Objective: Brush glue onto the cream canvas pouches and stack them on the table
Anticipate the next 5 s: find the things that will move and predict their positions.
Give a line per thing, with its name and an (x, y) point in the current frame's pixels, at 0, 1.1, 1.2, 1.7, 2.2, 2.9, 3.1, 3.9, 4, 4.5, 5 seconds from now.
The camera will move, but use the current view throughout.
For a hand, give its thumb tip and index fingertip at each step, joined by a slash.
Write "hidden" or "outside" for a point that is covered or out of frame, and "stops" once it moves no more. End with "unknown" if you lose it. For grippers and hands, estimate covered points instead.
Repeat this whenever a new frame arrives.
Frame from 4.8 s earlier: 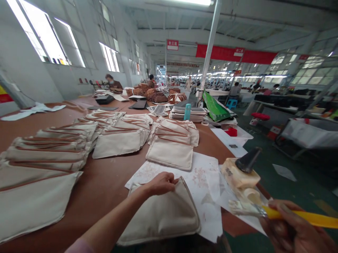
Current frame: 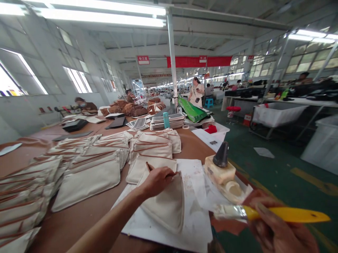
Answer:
yellow-handled glue brush: (269, 214) (253, 202) (251, 207) (242, 224) (268, 226) (253, 218) (249, 217) (233, 207) (229, 202) (221, 196) (238, 200)
cream canvas pouch: (165, 199) (174, 243) (174, 236) (181, 249) (195, 211) (152, 233) (153, 234) (153, 240) (153, 242) outside outside
left hand: (171, 178)/(173, 179) (195, 232)/(198, 233) (197, 236)/(197, 236) (197, 236)/(194, 237) (182, 153)/(182, 170) (170, 190)/(168, 188) (170, 194)/(165, 192) (172, 199)/(171, 200) (174, 200)/(174, 203) (184, 216)/(189, 220) (190, 236)/(190, 236)
right hand: (250, 200)/(252, 205) (240, 193)/(239, 199) (237, 200)/(236, 206) (234, 219)/(235, 228) (269, 210)/(271, 219) (249, 211)/(255, 219) (246, 210)/(248, 212) (226, 200)/(234, 209) (223, 195)/(227, 202) (210, 190)/(211, 196) (227, 190)/(229, 196)

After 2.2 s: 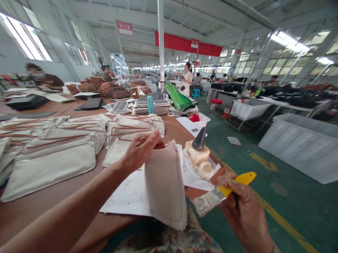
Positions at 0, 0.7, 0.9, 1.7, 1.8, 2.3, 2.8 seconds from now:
yellow-handled glue brush: (224, 192) (215, 188) (213, 188) (201, 181) (199, 178) (193, 173) (205, 175)
cream canvas pouch: (165, 184) (128, 212) (129, 213) (128, 217) (128, 219) (136, 228) (133, 232)
left hand: (159, 134)/(159, 152) (149, 173)/(146, 171) (148, 177)/(143, 175) (150, 181)/(149, 182) (152, 181)/(151, 184) (158, 193)/(163, 196) (162, 208)/(162, 208)
right hand: (227, 180)/(228, 187) (213, 184)/(217, 189) (211, 183)/(212, 185) (196, 177)/(202, 183) (194, 173)/(197, 178) (184, 169)/(184, 174) (198, 167)/(199, 172)

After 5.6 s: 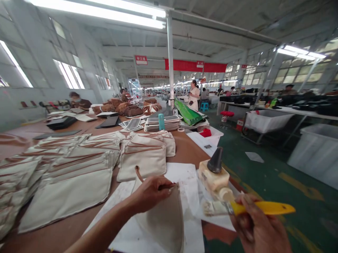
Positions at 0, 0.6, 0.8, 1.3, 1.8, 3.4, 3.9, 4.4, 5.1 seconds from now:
yellow-handled glue brush: (248, 208) (248, 226) (242, 215) (288, 236) outside hidden (239, 192) (265, 208) (250, 209)
cream canvas pouch: (161, 214) outside outside (160, 237) outside (153, 241) (164, 238) (163, 244) outside
left hand: (169, 192)/(171, 197) (182, 228)/(186, 233) (181, 231)/(186, 236) outside outside (149, 200)/(148, 196) (167, 203)/(165, 202) (171, 205)/(168, 201) (172, 207)/(171, 210)
right hand: (243, 201)/(244, 210) (232, 207)/(228, 214) (229, 205)/(225, 212) (269, 217)/(268, 225) outside unknown

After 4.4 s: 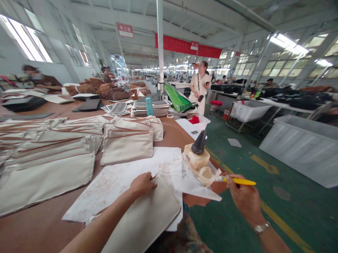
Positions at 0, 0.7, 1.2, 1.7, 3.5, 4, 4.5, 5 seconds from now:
yellow-handled glue brush: (232, 180) (220, 182) (189, 177) (208, 179) hidden hidden hidden (210, 181)
cream canvas pouch: (145, 216) (141, 226) (142, 235) (146, 240) (30, 202) stops
cream canvas pouch: (127, 148) (127, 148) (127, 148) (127, 148) (127, 148) (128, 150) (143, 172) (153, 225)
left hand: (154, 184)/(151, 182) (154, 186)/(153, 188) (159, 203)/(161, 206) (159, 209)/(160, 211) (94, 149)/(97, 142) (145, 138)/(142, 136) (151, 163)/(154, 163) (164, 204)/(162, 215)
right hand: (227, 176)/(227, 177) (212, 177)/(212, 179) (183, 174)/(183, 178) (197, 175)/(197, 179) unknown

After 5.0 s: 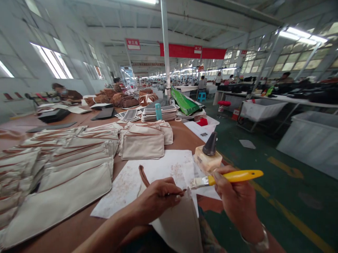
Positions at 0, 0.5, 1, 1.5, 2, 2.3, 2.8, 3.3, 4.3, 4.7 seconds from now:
yellow-handled glue brush: (226, 178) (236, 182) (218, 193) (303, 185) (235, 173) (238, 173) (243, 180) (228, 182) (240, 182) (238, 199)
cream canvas pouch: (174, 218) (179, 234) (176, 238) (167, 210) (144, 207) (151, 203) (151, 205) (162, 222) (153, 205) (150, 204)
left hand: (183, 199)/(182, 209) (188, 220)/(187, 220) (186, 220)/(183, 222) (163, 142)/(167, 172) (151, 176)/(149, 174) (161, 177)/(158, 174) (165, 174)/(164, 179) (175, 191)/(177, 191) (179, 214)/(182, 210) (178, 226)/(182, 215)
right hand: (217, 176)/(216, 181) (225, 177)/(224, 182) (215, 180)/(217, 189) (295, 174)/(293, 179) (226, 171)/(226, 175) (229, 170)/(227, 173) (239, 179)/(238, 182) (217, 178)/(220, 181) (231, 175)/(233, 182) (221, 191)/(225, 200)

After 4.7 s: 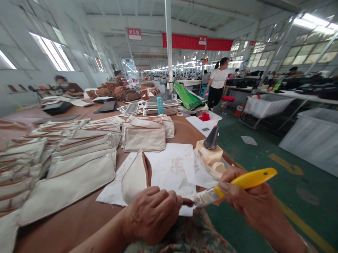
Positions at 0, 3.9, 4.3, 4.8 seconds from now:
cream canvas pouch: (151, 190) (85, 173) (74, 173) (74, 173)
left hand: (177, 210)/(181, 201) (92, 157)/(94, 149) (146, 132)/(146, 129) (153, 135)/(152, 134)

